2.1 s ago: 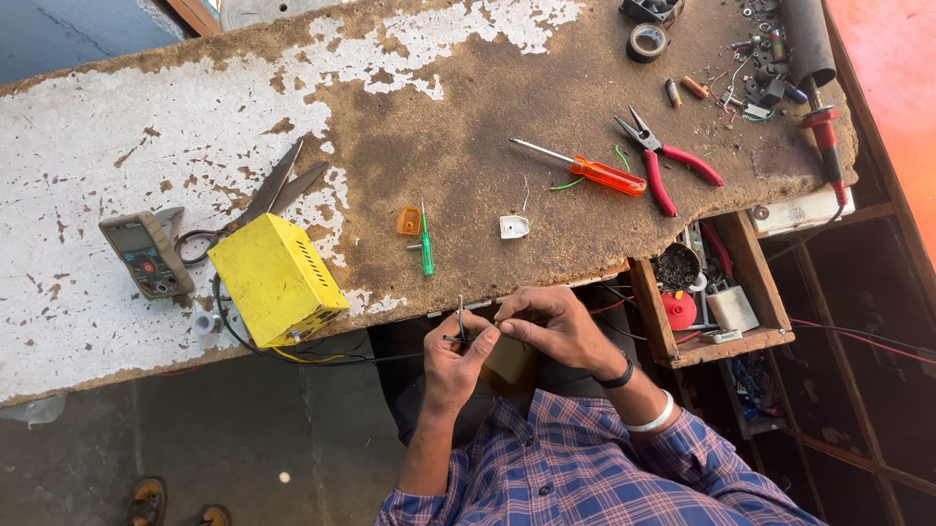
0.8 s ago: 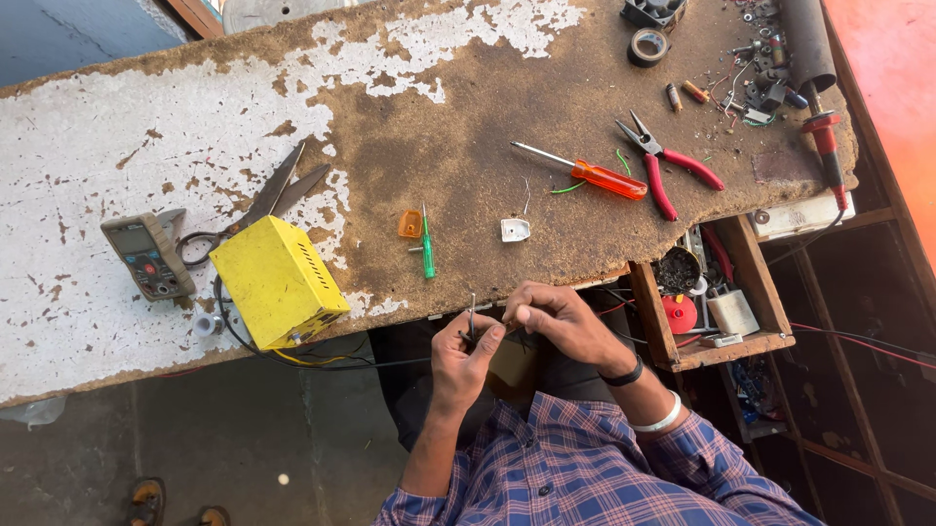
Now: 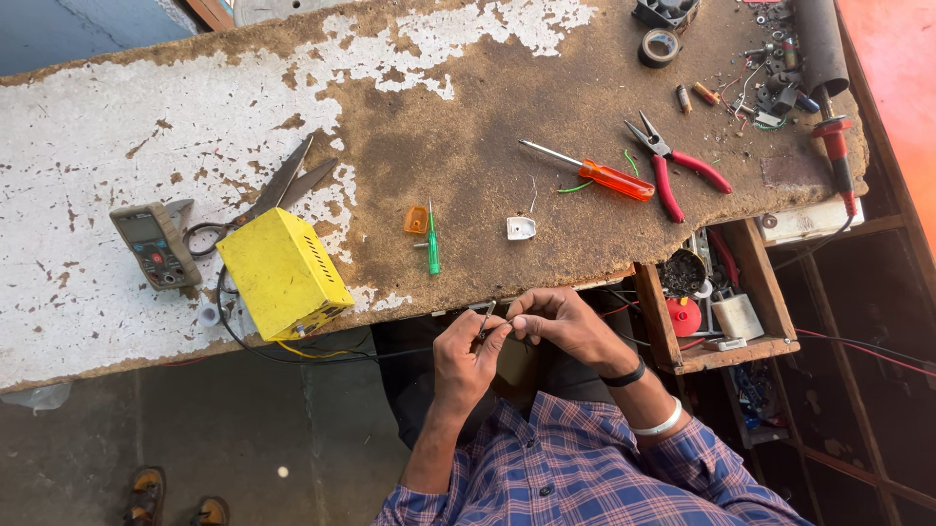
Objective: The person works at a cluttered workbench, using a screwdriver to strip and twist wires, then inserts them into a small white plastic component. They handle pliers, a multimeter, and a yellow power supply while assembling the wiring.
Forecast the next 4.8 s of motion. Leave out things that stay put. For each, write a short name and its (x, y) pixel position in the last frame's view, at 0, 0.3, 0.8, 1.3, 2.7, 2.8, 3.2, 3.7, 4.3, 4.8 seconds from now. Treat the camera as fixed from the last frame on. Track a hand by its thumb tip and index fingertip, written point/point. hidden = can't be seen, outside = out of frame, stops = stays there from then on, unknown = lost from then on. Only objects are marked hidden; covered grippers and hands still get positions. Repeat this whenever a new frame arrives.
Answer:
left hand: (510, 327)/(501, 326) (510, 328)/(500, 329) (509, 326)/(501, 324) (508, 324)/(499, 321) (497, 324)/(496, 322) (499, 326)/(498, 324) (478, 324)/(495, 321) (472, 342)/(505, 362) (513, 323)/(508, 312) (510, 328)/(505, 334)
right hand: (515, 323)/(511, 324) (513, 324)/(510, 323) (512, 324)/(511, 315) (511, 313)/(509, 319) (506, 318)/(491, 315) (508, 318)/(495, 316) (512, 311)/(508, 316) (517, 306)/(517, 314) (513, 312)/(508, 316) (511, 318)/(507, 320)

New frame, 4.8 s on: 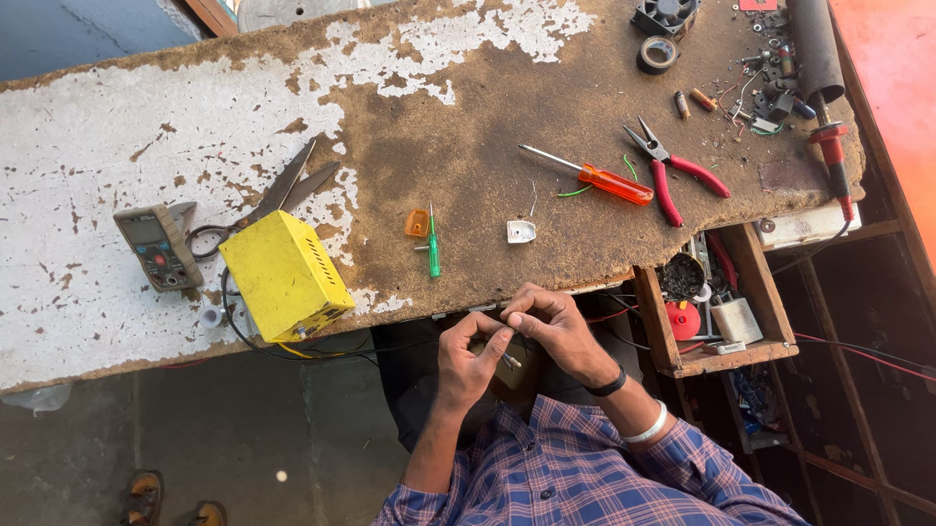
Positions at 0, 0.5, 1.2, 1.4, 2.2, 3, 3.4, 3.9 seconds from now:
black power cable: (386, 348) (387, 350) (389, 354) (387, 355) (386, 352) (386, 352) (364, 360) (337, 372)
left hand: (510, 330)/(505, 336) (511, 334)/(508, 327) (511, 322)/(517, 318) (504, 321)/(510, 319) (501, 319)/(507, 319) (495, 317)/(499, 319) (488, 326)/(492, 326) (443, 321)/(447, 325)
right hand: (511, 320)/(507, 322) (510, 319)/(506, 325) (524, 300)/(518, 304) (516, 310)/(499, 301) (512, 303)/(501, 301) (510, 307)/(503, 304) (512, 307)/(505, 299) (456, 299)/(450, 279)

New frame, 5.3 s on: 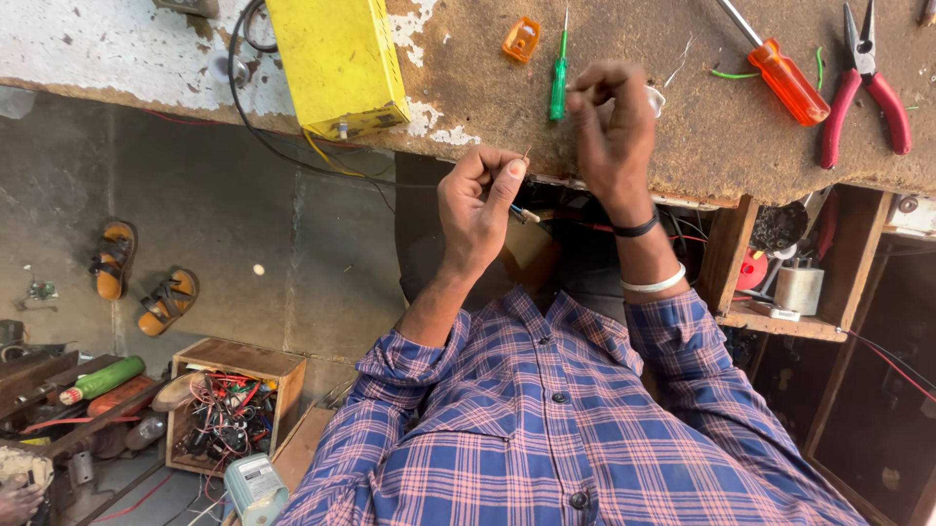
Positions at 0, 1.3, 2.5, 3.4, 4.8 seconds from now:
black power cable: (373, 181) (389, 174) (380, 169) (398, 179) (380, 197)
small metal plug pin: (572, 94) (595, 127) (567, 143) (564, 132) (592, 135)
left hand: (517, 165)/(519, 170) (569, 157)/(563, 162) (556, 158)/(544, 165) (573, 138)/(568, 127) (579, 145)/(568, 142)
right hand: (569, 90)/(577, 73) (614, 112)/(600, 118) (567, 123)/(570, 130) (582, 119)/(582, 122) (604, 125)/(597, 121)

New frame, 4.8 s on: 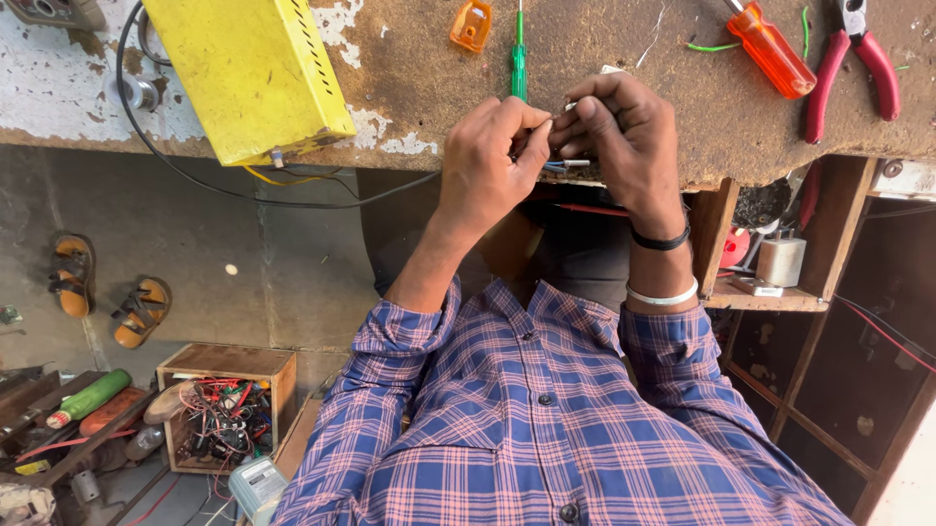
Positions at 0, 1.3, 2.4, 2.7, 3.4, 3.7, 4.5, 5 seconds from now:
right hand: (581, 101)/(573, 96) (577, 123)/(568, 115) (579, 119)/(572, 114) (584, 113)/(569, 108) (581, 123)/(576, 115) (578, 113)/(574, 110) (570, 110)/(570, 103) (585, 92)/(577, 90)

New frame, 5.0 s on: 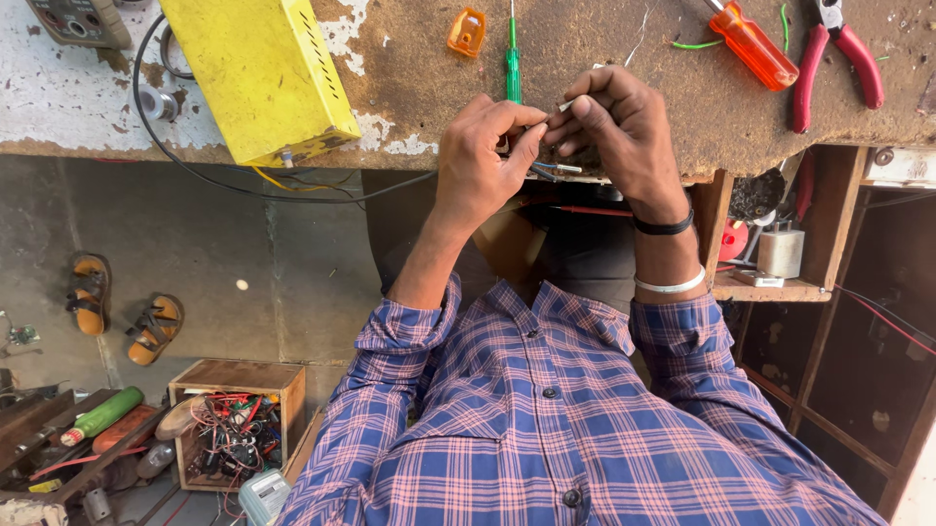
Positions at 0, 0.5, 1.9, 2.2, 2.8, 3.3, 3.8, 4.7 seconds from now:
black power cable: (333, 202) (337, 199) (333, 197) (338, 196) (333, 197) (333, 198) (331, 198) (351, 191)
left hand: (544, 127)/(540, 121) (535, 117)/(535, 118) (536, 124)/(526, 126) (540, 130)/(527, 127) (537, 128)/(524, 130) (536, 128)/(526, 127) (534, 123)/(520, 125) (547, 112)/(536, 112)
right hand: (577, 97)/(569, 95) (568, 100)/(567, 94) (649, 89)/(658, 52) (562, 125)/(551, 100) (609, 98)/(609, 78) (556, 116)/(558, 108) (567, 94)/(555, 91) (585, 92)/(566, 79)

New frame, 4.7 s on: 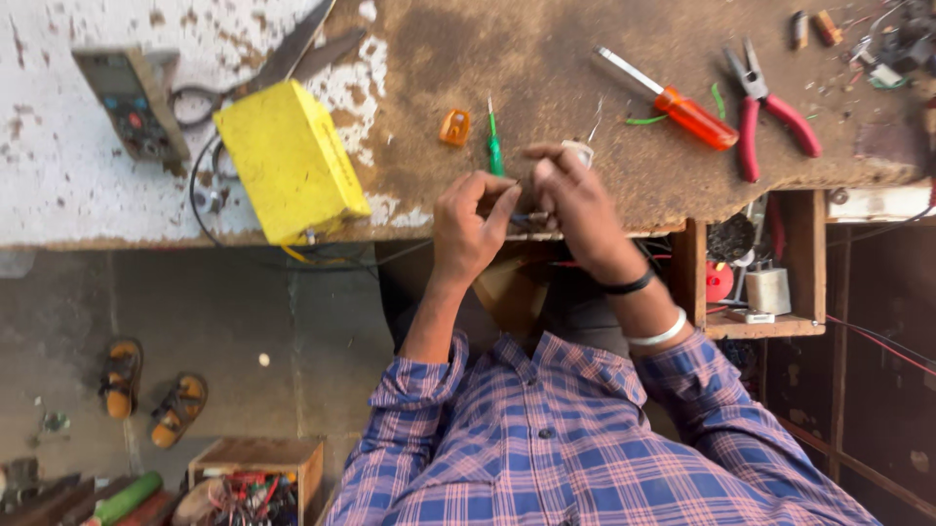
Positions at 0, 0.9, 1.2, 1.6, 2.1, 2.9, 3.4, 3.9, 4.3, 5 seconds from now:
small metal plug pin: hidden (547, 163) (547, 163) (537, 167) (528, 181) (527, 179) (528, 187) (524, 197) (525, 207) (527, 197)
left hand: (514, 188)/(505, 189) (508, 187)/(501, 188) (508, 187)/(500, 188) (507, 189)/(502, 194) (509, 193)/(504, 195) (511, 200)/(500, 202) (516, 205)/(498, 210) (518, 213)/(500, 214) stops
right hand: (545, 168)/(528, 160) (554, 156)/(537, 135) (561, 156)/(534, 136) (546, 163)/(535, 158) (537, 176)/(529, 170) (537, 173)/(528, 175) (538, 180)/(531, 184) (533, 188)/(528, 192) (531, 197)/(528, 198) (534, 187)/(529, 192)

